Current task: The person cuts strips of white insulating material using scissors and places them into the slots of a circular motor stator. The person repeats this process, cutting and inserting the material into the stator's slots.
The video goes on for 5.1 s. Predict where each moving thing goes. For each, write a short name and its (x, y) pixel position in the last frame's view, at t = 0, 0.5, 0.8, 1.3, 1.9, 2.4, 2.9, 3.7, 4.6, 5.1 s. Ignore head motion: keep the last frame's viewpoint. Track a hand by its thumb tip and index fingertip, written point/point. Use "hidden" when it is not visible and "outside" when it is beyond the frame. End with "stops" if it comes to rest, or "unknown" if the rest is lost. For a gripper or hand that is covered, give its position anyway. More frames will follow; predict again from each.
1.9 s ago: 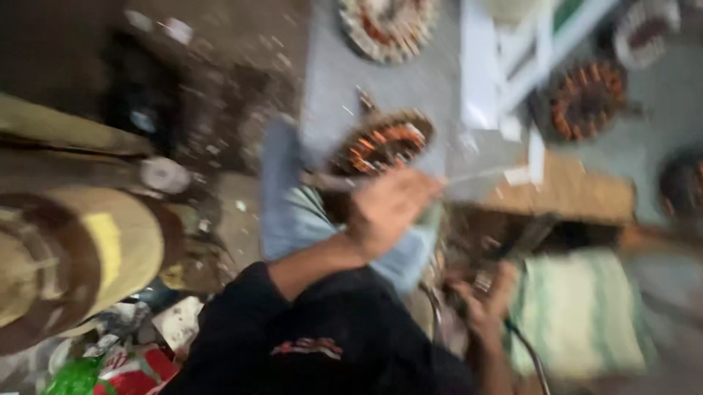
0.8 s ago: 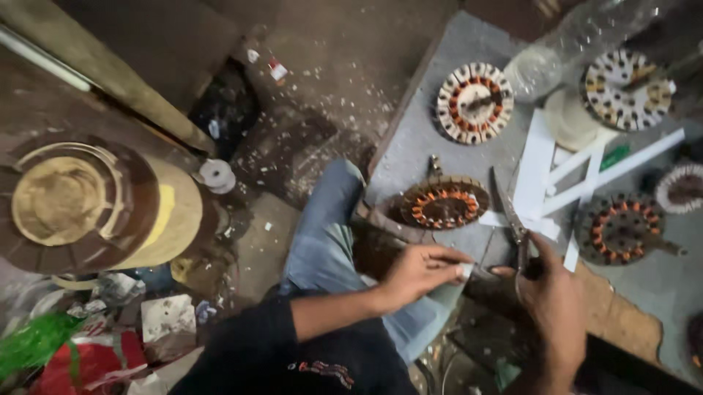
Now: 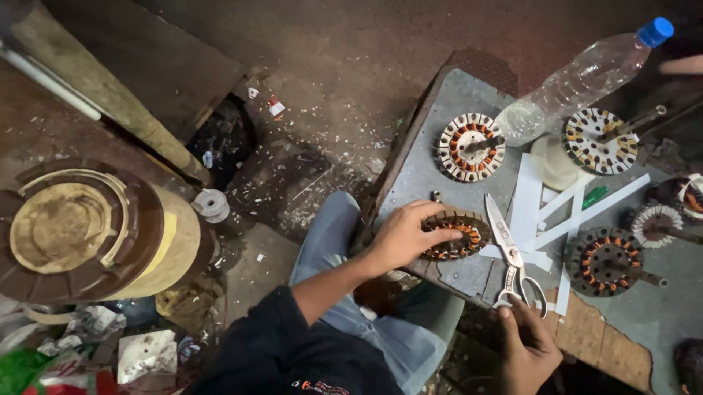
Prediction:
brown stator with copper coils and shaft: (453, 235) (449, 251) (452, 257) (447, 259) (451, 266) (452, 268) (442, 260) (416, 276) (428, 227) (418, 226)
large steel scissors: (512, 253) (512, 253) (512, 253) (512, 253) (512, 253) (512, 253) (512, 253) (512, 253) (512, 253) (529, 271)
white insulation strip: (516, 256) (516, 256) (516, 256) (516, 256) (516, 256) (516, 256) (516, 256) (516, 256) (516, 256) (498, 256)
small white insulation piece: (502, 305) (474, 298) (478, 278) (478, 271) (469, 270) (464, 273) hidden hidden hidden hidden
left hand: (460, 236)/(457, 211) (451, 272)/(468, 248) (460, 276)/(475, 249) (460, 269)/(473, 251) (454, 274)/(470, 251) (452, 279)/(469, 255) (455, 277)/(464, 245) (445, 271)/(437, 231) (462, 227)/(462, 211) (477, 315)/(500, 266)
right hand: (503, 311)/(513, 300) (479, 305)/(489, 304) (475, 288)/(484, 282) (475, 282)/(479, 274) (475, 290)/(470, 267) (480, 298)/(469, 270) (464, 276)/(497, 256) (454, 276)/(475, 264) (522, 287)/(535, 264) (536, 319)/(566, 283)

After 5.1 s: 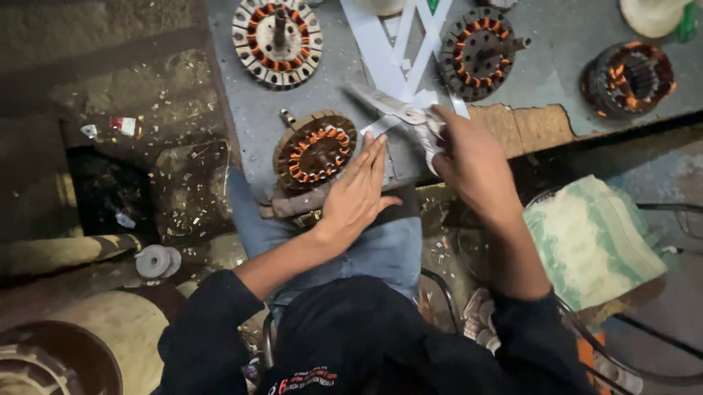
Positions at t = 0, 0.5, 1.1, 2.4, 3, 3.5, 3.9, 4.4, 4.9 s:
brown stator with copper coils and shaft: (316, 151) (316, 151) (316, 151) (326, 147) (341, 174) (339, 178) (347, 178) (344, 186) (350, 201)
large steel scissors: (415, 116) (437, 229) (385, 231) (401, 118) stops
white insulation strip: (387, 123) (382, 144) (375, 159) (398, 128) stops
small white insulation piece: hidden hidden hidden (390, 172) (361, 168) (357, 165) (356, 169) hidden hidden
left hand: (396, 194)/(379, 139) (359, 181)/(362, 162) (348, 177)/(340, 159) (326, 151)/(305, 121) (351, 179)/(339, 145) (347, 174)/(341, 149) (351, 179)/(344, 150) (355, 192)/(343, 158) (347, 196)/(330, 167)
right hand: (438, 160)/(438, 109) (418, 260)/(439, 220) (382, 273)/(381, 221) (394, 176)/(401, 156) (368, 174)/(366, 167) (367, 180)/(357, 166) (370, 182)/(355, 161) (356, 175)/(371, 146) (355, 188)/(361, 167)

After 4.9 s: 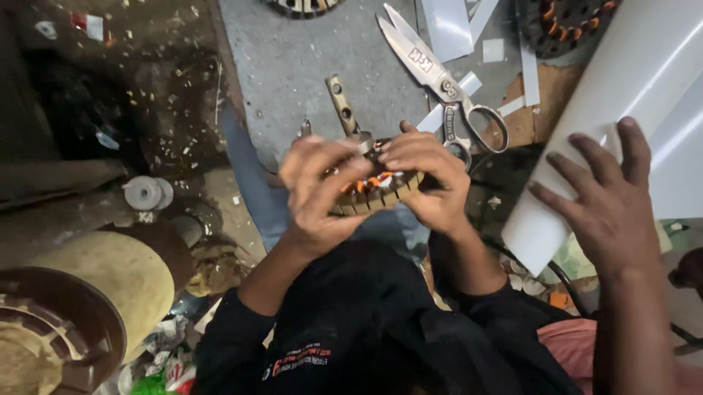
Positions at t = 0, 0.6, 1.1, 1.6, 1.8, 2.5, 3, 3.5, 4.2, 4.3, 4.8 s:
brown stator with copper coils and shaft: (371, 187) (367, 150) (343, 110) (336, 103) (336, 103) (336, 103) (336, 103) (336, 103) (336, 103) (336, 103) (344, 128)
large steel scissors: (448, 88) (448, 88) (448, 88) (460, 88) (461, 135) (398, 212) (397, 206) (427, 77) (421, 65) stops
white insulation strip: (446, 106) (446, 106) (446, 106) (436, 133) (430, 134) (403, 142) (407, 119) (409, 110) stops
small white insulation piece: hidden hidden hidden hidden hidden hidden hidden (375, 170) (394, 169) (402, 165) (407, 170)
left hand: (372, 192)/(357, 161) (376, 168)/(364, 133) (347, 121)/(329, 93) (410, 183)/(424, 158) (400, 180)/(414, 160) (370, 168)/(366, 147) (369, 171)/(365, 148) (369, 175)/(370, 154) (368, 176)/(360, 149) (353, 158)/(343, 130) (345, 151)/(332, 107)
right hand: (383, 185)/(393, 160) (396, 143)/(395, 150) (462, 138)/(466, 98) (460, 155)/(494, 94) (436, 183)/(481, 134) (392, 267)/(402, 204) (384, 250)/(397, 196) (420, 135)/(459, 93) (401, 186)/(407, 175) (407, 177)/(413, 165) (412, 170)/(421, 168)

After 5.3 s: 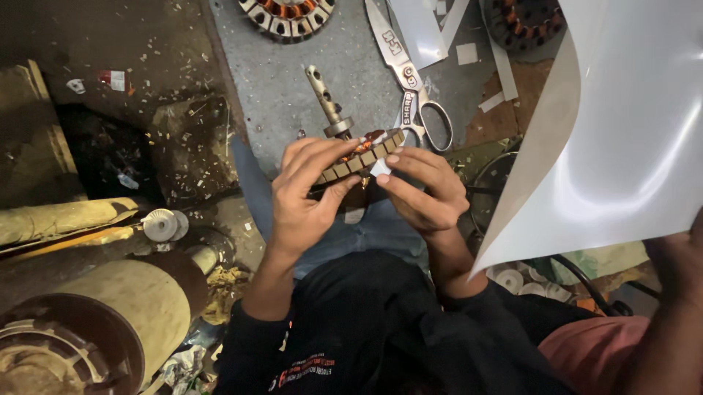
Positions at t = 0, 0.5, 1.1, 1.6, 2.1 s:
brown stator with copper coils and shaft: (354, 159) (356, 162) (358, 159) (338, 168) (363, 194)
left hand: (360, 178)/(350, 142) (364, 177)/(360, 149) (367, 175)/(363, 142) (359, 181)/(353, 145) (370, 208)/(354, 177)
right hand: (381, 172)/(384, 171) (380, 174)/(378, 172) (392, 188)/(379, 163) (378, 177)/(392, 142) (369, 188)/(378, 168)

